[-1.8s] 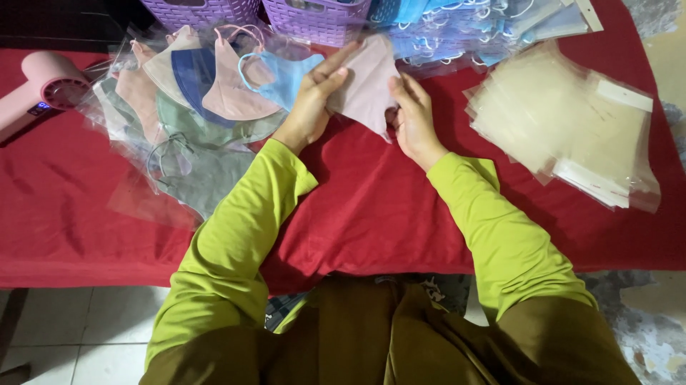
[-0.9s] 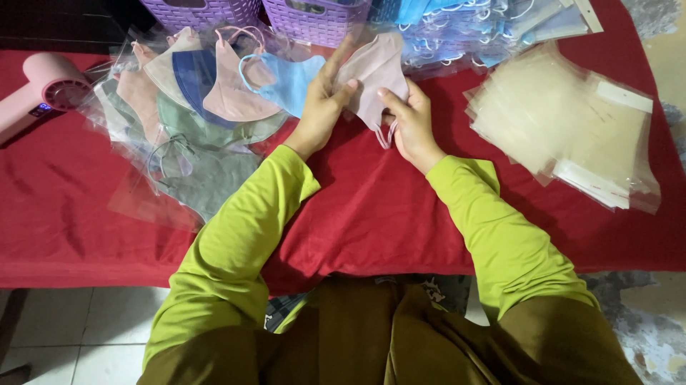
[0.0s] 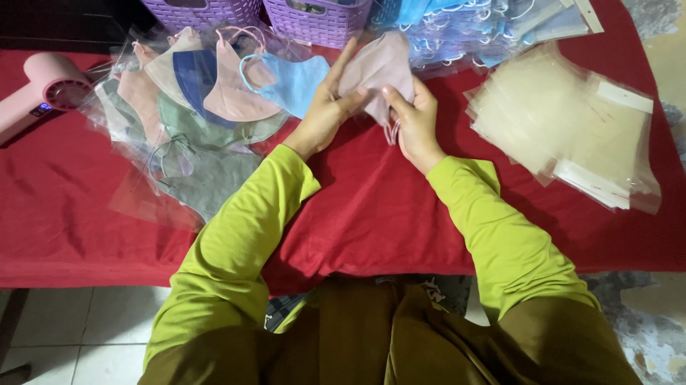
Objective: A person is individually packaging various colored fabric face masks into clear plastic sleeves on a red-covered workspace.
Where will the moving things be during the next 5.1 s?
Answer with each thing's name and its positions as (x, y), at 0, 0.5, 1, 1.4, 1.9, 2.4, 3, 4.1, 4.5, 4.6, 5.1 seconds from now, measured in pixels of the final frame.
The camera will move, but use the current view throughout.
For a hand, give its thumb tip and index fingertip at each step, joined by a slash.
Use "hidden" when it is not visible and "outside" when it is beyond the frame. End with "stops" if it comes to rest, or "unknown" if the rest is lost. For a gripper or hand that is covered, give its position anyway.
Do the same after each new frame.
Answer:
pale pink face mask: (378, 77) (379, 76) (375, 75) (373, 78) (372, 74) (373, 75) (349, 50) (361, 68) (379, 59) (386, 55) (388, 86)
clear plastic sleeve: (375, 71) (377, 70) (374, 73) (373, 77) (371, 75) (372, 75) (348, 48) (362, 69) (380, 55) (388, 51) (387, 86)
left hand: (369, 88)/(355, 40) (377, 99)/(377, 75) (385, 97)/(389, 95) (382, 89)/(382, 83) (390, 103)/(379, 87) (389, 89)/(374, 87) (342, 64)/(362, 74) (368, 85)/(352, 73) (350, 66)/(282, 25) (356, 70)/(303, 22) (376, 90)/(377, 54)
right hand: (385, 87)/(389, 80) (384, 85)/(391, 74) (383, 87)/(391, 74) (381, 91)/(387, 83) (380, 86)/(395, 59) (382, 82)/(395, 59) (385, 86)/(387, 83) (375, 94)/(377, 86) (404, 76)/(409, 52) (414, 68)/(425, 40) (410, 92)/(402, 83)

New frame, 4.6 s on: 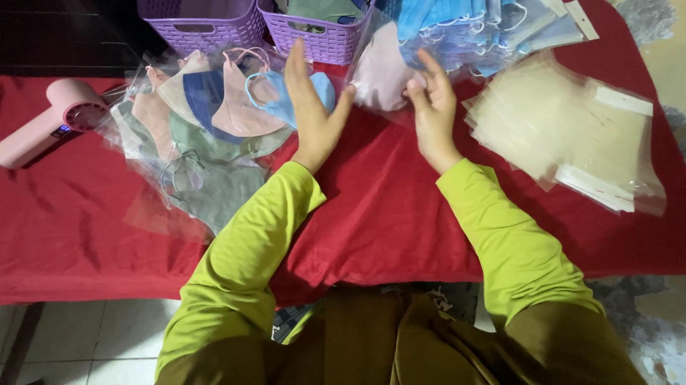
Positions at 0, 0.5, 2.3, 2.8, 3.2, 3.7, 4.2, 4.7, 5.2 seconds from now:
pale pink face mask: (382, 71) (383, 99) (342, 74) stops
clear plastic sleeve: (384, 66) (383, 100) (325, 91) (325, 91) hidden hidden hidden hidden hidden
gray mask in clear sleeve: (218, 192) (218, 192) hidden (272, 175) (289, 91) (306, 77) stops
sage green face mask: (319, 7) (319, 7) hidden hidden hidden (367, 119) stops
clear plastic sleeve: hidden hidden hidden hidden hidden hidden (526, 108) (389, 61) (368, 101)
left hand: (353, 85)/(301, 43) (374, 104)/(372, 69) unknown
right hand: (410, 81)/(419, 54) (406, 104)/(398, 96) (317, 203)/(315, 190) (259, 190)/(255, 153) (293, 96)/(305, 31) (419, 74)/(417, 72) (546, 98)/(552, 99) (403, 92)/(413, 77) (375, 101)/(421, 36)

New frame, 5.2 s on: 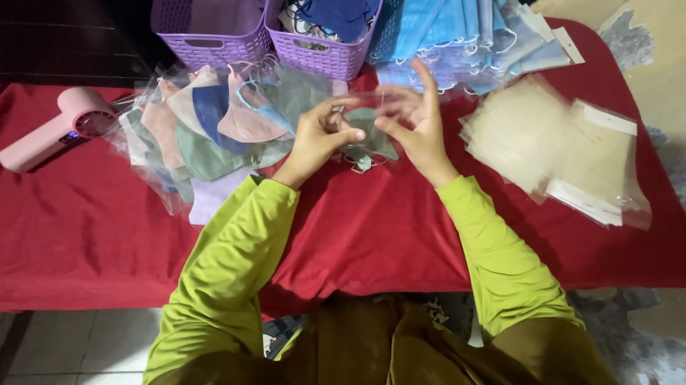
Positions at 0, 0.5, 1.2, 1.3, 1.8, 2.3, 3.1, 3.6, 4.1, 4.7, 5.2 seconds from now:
sage green face mask: (367, 135) (367, 135) (367, 135) (367, 135) (367, 135) (355, 131) (364, 139) (365, 149) (362, 150) (376, 148) (348, 152)
clear plastic sleeve: (367, 120) (371, 112) (397, 82) (386, 94) (321, 108) (310, 103) (310, 102) (309, 101) (309, 101) (317, 105) (325, 101)
left hand: (365, 137)/(358, 99) (357, 123)/(355, 111) (349, 113)/(330, 94) (350, 119)/(353, 115) (311, 98)/(305, 80) (285, 87)/(275, 70) (287, 89)/(274, 72) (287, 89)/(276, 72) (287, 88)/(276, 72) (304, 101)/(286, 77) (314, 98)/(299, 80)
right hand: (374, 119)/(419, 59) (392, 102)/(392, 102) (416, 95)/(419, 94) (412, 97)/(414, 102) (367, 134)/(371, 98) (378, 142)/(362, 136) (369, 141)/(381, 116) (369, 150)/(385, 148) (362, 148)/(377, 133) (378, 145)/(383, 122) (353, 149)/(350, 141)

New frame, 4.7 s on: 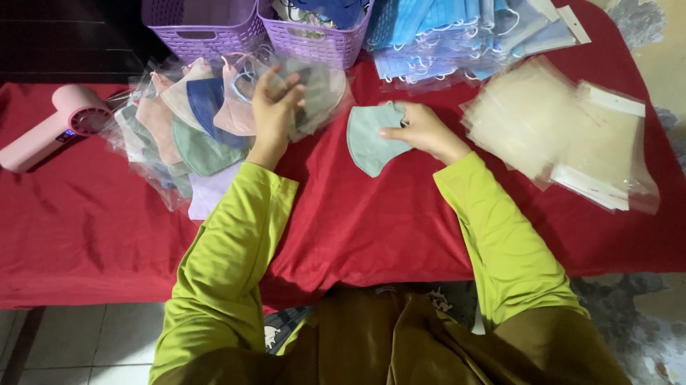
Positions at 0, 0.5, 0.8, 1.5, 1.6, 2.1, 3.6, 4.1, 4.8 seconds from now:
sage green face mask: (375, 137) (347, 141) (355, 119) (373, 101) (375, 100) (377, 95) (375, 96) stops
clear plastic sleeve: (314, 94) (322, 90) (317, 87) (306, 80) (306, 80) (311, 84) (315, 84) (327, 86) (335, 87)
left hand: (300, 91)/(281, 66) (311, 88)/(295, 69) (322, 92)/(308, 74) (327, 97)/(329, 74) (328, 97)/(331, 74) (338, 107)/(338, 85) (338, 106)/(338, 80) (345, 109)/(341, 83) (348, 108)/(345, 90)
right hand: (378, 134)/(382, 110) (352, 139)/(349, 131) (360, 120)/(363, 114) (387, 102)/(393, 92) (389, 99)/(394, 90) (392, 97)/(402, 82) (376, 105)/(387, 92) (375, 106)/(388, 96) (368, 106)/(375, 104)

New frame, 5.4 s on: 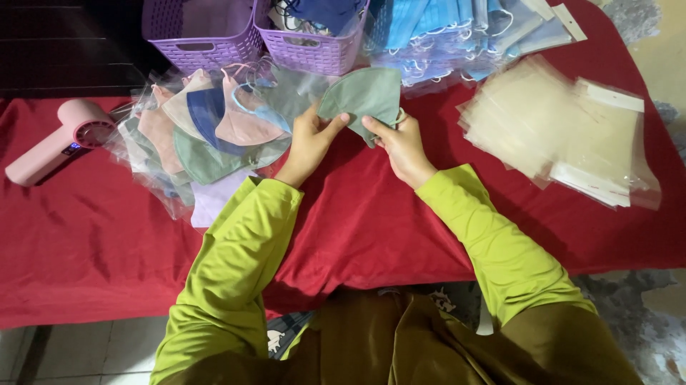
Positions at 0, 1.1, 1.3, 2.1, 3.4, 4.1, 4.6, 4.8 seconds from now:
sage green face mask: (363, 102) (360, 101) (357, 103) (356, 103) (366, 92) (377, 84) (361, 91) (340, 89)
clear plastic sleeve: (330, 96) (332, 86) (331, 86) (333, 88) (347, 82) (366, 77) (336, 89) (318, 85)
left hand: (346, 117)/(339, 116) (360, 120)/(347, 118) (345, 110)/(329, 76) (354, 121)/(336, 78) (350, 124)/(352, 113) (362, 133)/(368, 112) (368, 124)/(360, 130) (341, 106)/(347, 124)
right hand: (358, 116)/(369, 113) (361, 115)/(372, 114) (362, 118)/(366, 109) (362, 119)/(366, 111) (368, 111)/(373, 108) (379, 101)/(384, 98) (365, 111)/(371, 108) (365, 111)/(366, 106)

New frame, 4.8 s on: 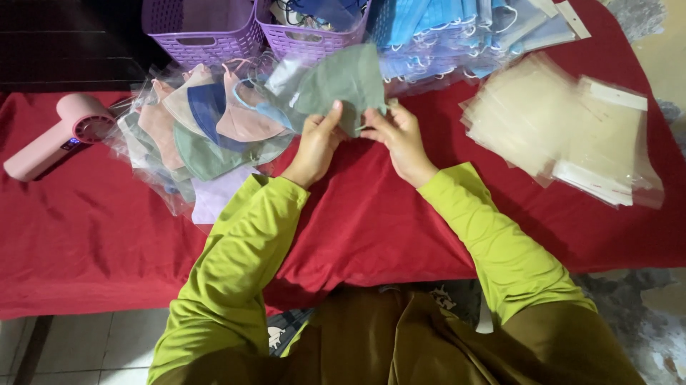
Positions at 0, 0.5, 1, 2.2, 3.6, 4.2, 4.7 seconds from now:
sage green face mask: (343, 86) (340, 87) (350, 93) (345, 90) (347, 91) (349, 95) (359, 97)
clear plastic sleeve: (320, 81) (322, 80) (335, 84) (322, 88) (325, 92) (328, 93) (337, 98)
left hand: (343, 103)/(350, 121) (340, 103)/(356, 117) (355, 112)/(363, 126) (345, 105)/(343, 131) (352, 112)/(347, 101) (362, 117)/(353, 99) (362, 132)/(362, 128)

